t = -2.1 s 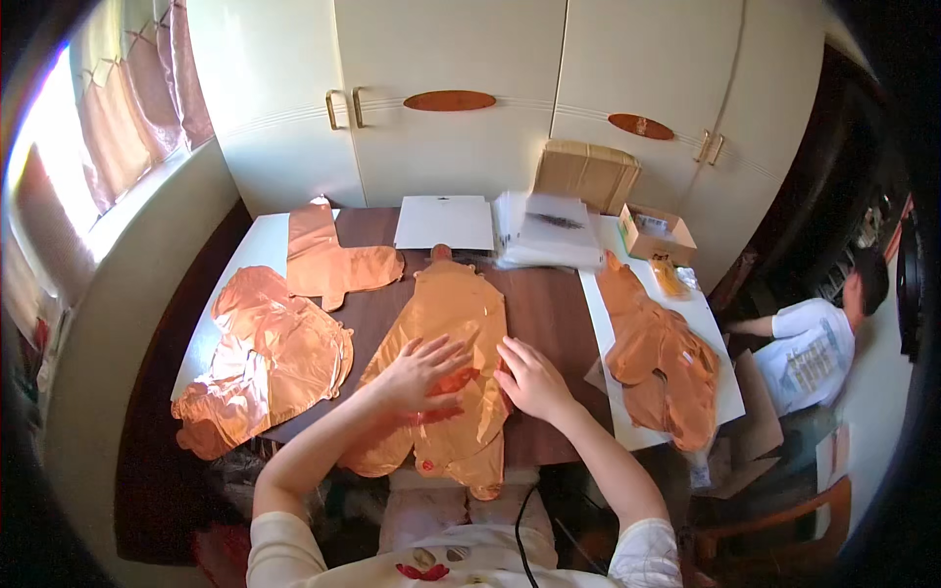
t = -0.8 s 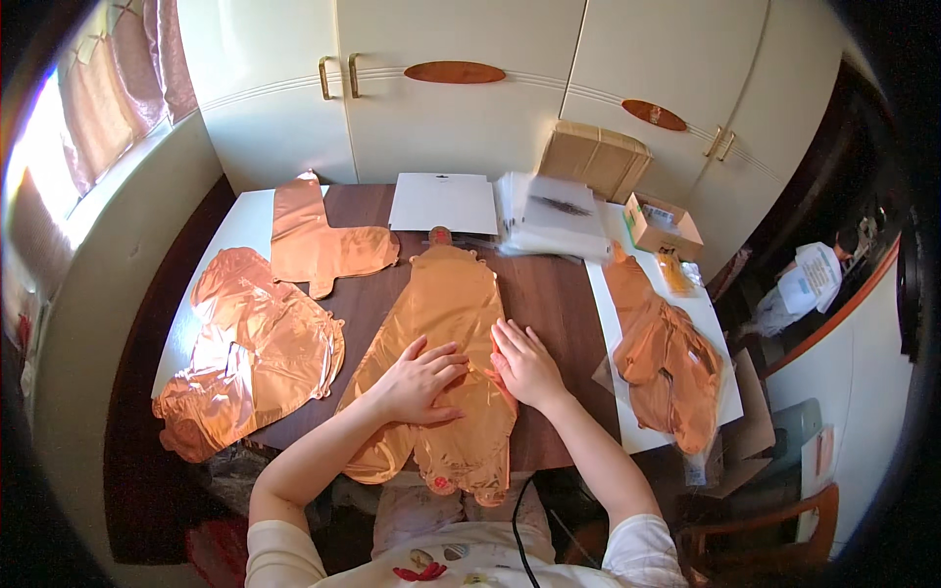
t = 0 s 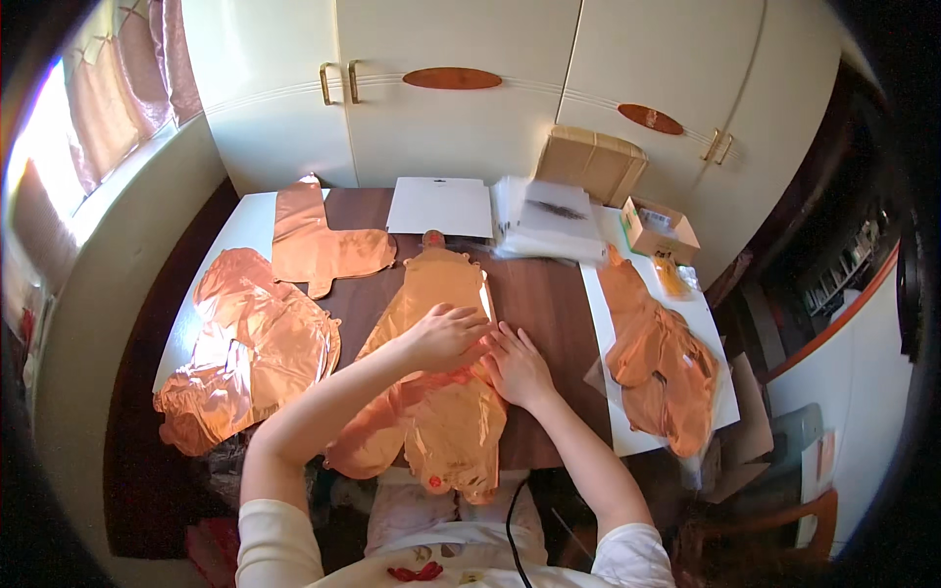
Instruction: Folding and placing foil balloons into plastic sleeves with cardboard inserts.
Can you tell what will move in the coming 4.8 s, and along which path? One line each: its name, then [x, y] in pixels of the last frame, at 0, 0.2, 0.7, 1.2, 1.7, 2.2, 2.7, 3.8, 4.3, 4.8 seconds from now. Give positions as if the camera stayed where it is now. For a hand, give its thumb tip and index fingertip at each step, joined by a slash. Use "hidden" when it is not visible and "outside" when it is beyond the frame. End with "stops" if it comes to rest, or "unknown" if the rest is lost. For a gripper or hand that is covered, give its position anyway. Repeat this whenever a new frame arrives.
left hand: [480, 357]/[487, 328] [488, 331]/[489, 311] [491, 322]/[486, 284] [487, 346]/[489, 282] [485, 347]/[488, 281] [494, 322]/[488, 270] [404, 349]/[406, 318] [423, 372]/[426, 341] [412, 388]/[421, 351] [411, 388]/[418, 350]
right hand: [483, 357]/[486, 333] [483, 359]/[484, 336] [490, 353]/[487, 329] [506, 385]/[497, 360] [511, 437]/[500, 411] [512, 436]/[501, 410] [515, 402]/[506, 381] [488, 339]/[505, 305] [471, 356]/[495, 317] [459, 374]/[483, 325]

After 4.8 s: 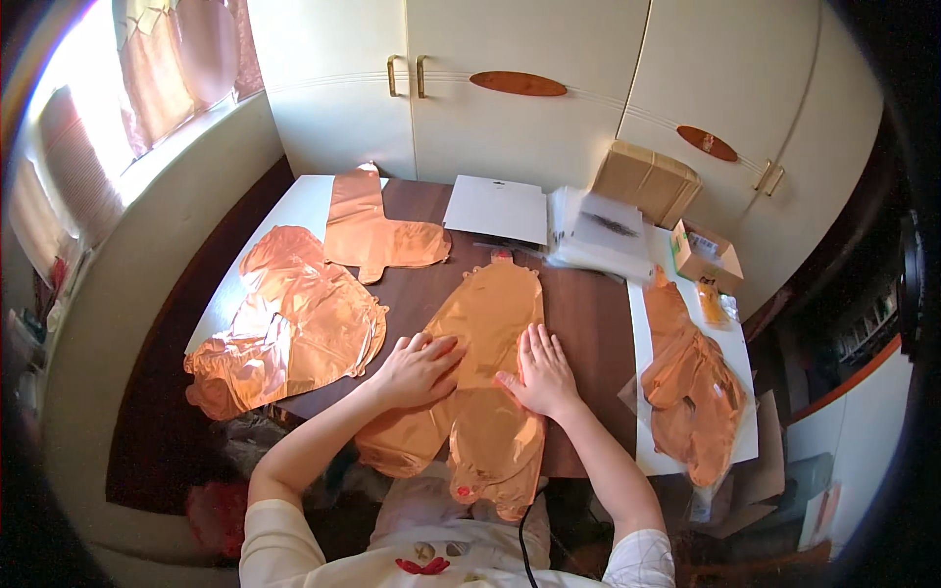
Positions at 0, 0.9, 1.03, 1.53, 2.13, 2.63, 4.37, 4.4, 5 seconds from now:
rose gold foil balloon: [478, 379] [473, 379] [500, 378] stops
left hand: [449, 382]/[461, 346] [401, 451]/[399, 445] [463, 464]/[452, 458] [501, 453]/[501, 434] [471, 361]/[472, 315] [471, 353]/[470, 301] [469, 323]/[465, 276] [474, 342]/[472, 294] [482, 345]/[466, 290]
right hand: [497, 375]/[527, 330] [494, 378]/[523, 329] [501, 374]/[524, 328] [501, 381]/[482, 363] [505, 380]/[497, 375] [501, 389]/[498, 380] [448, 469]/[435, 440] stops

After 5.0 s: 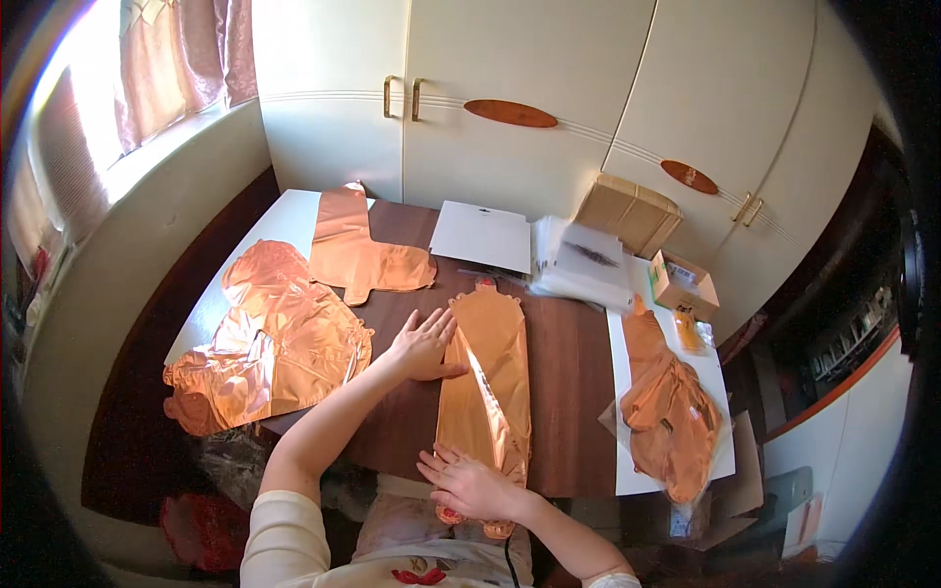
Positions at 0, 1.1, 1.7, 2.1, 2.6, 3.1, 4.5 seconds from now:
rose gold foil balloon: [485, 404] [503, 419] [503, 419] [503, 419] [493, 437] [483, 467] [478, 403]
white cardboard insert: [482, 235] [482, 236] [500, 328] [483, 369] [482, 375] [474, 404] [466, 414]
left hand: [465, 370]/[450, 316] [447, 262]/[443, 259] [447, 359]/[469, 346] [442, 415]/[458, 395] [433, 465]/[446, 411] [420, 487]/[441, 450] [428, 443]/[421, 437]
right hand: [432, 494]/[421, 463] [538, 358]/[541, 341] [576, 345]/[564, 329] [534, 389]/[538, 368] [517, 468]/[516, 422] [515, 493]/[512, 451] [502, 450]/[524, 418]

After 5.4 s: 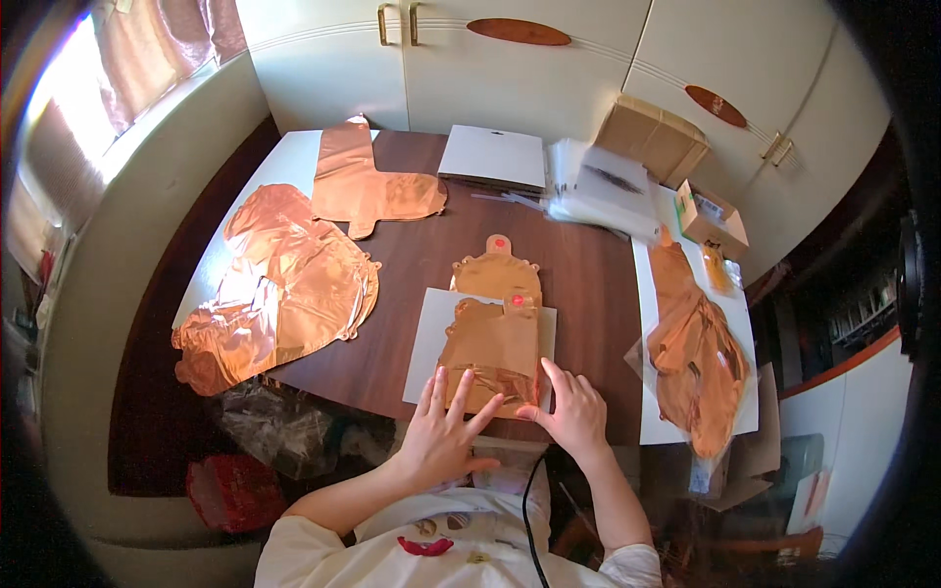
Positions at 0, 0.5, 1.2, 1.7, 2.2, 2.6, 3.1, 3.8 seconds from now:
rose gold foil balloon: [494, 335] [492, 336] [493, 333] [491, 332] [492, 336] [493, 335] [493, 334] [496, 307]
white cardboard insert: [482, 350] [482, 350] [482, 350] [482, 350] [482, 350] [484, 350] [590, 243] [484, 409]
left hand: [497, 461]/[503, 395] [490, 456]/[496, 392] [489, 458]/[498, 391] [486, 461]/[496, 394] [485, 457]/[496, 392] [486, 455]/[497, 391] [492, 456]/[500, 391] [387, 416]/[375, 368]
right hand: [517, 411]/[548, 360] [531, 362]/[543, 338] [537, 313]/[543, 285] [498, 380]/[515, 327] [533, 312]/[550, 284] [548, 304]/[548, 295] [671, 250]/[669, 246] [556, 366]/[554, 359]

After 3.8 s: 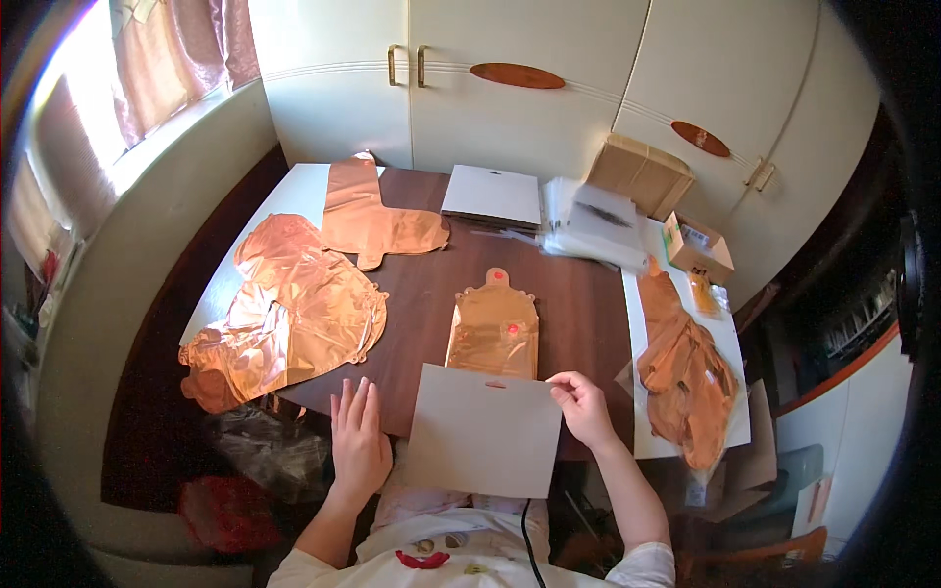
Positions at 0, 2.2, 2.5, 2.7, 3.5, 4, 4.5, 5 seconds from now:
rose gold foil balloon: [494, 335] [492, 315] [490, 316] [495, 319] [482, 389] [490, 392] [489, 396] [479, 395]
white cardboard insert: [484, 429] [485, 403] [484, 404] stops
left hand: [392, 436]/[382, 390] [518, 429]/[516, 384] unknown
right hand: [551, 388]/[548, 382] [513, 342]/[521, 317] [514, 344]/[520, 325] [517, 347]/[515, 331] [516, 380]/[510, 374] [516, 381]/[510, 371] [503, 389]/[518, 354] [499, 402]/[517, 360]

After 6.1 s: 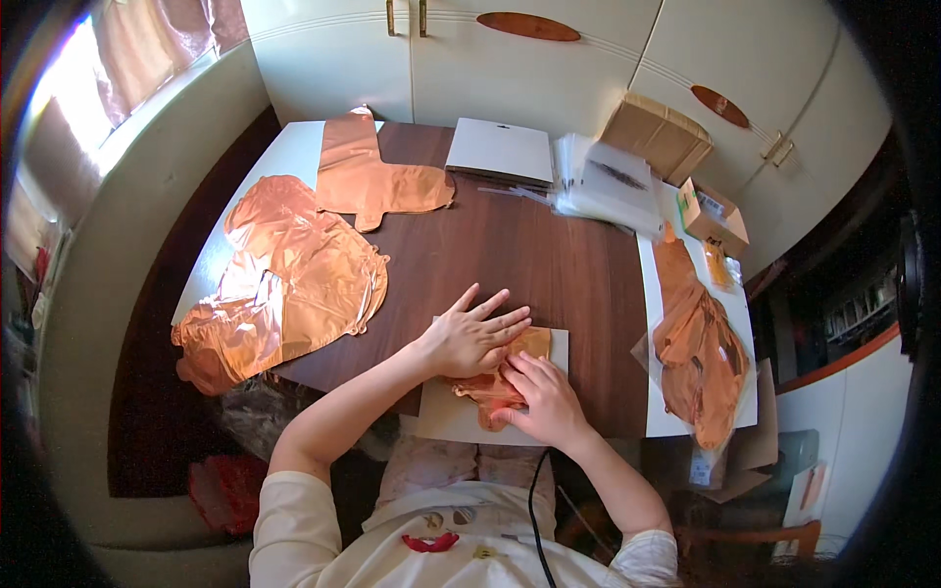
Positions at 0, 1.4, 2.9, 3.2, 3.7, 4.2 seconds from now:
rose gold foil balloon: [497, 373] [503, 364] [491, 359] [489, 356] [498, 357] [509, 358]
left hand: [505, 350]/[526, 318] [510, 367]/[529, 318] [476, 392]/[490, 312] [465, 371]/[464, 299] [510, 371]/[519, 313] [510, 371]/[520, 319]
right hand: [494, 413]/[507, 368] [486, 428]/[494, 399] [493, 391]/[528, 313] unknown

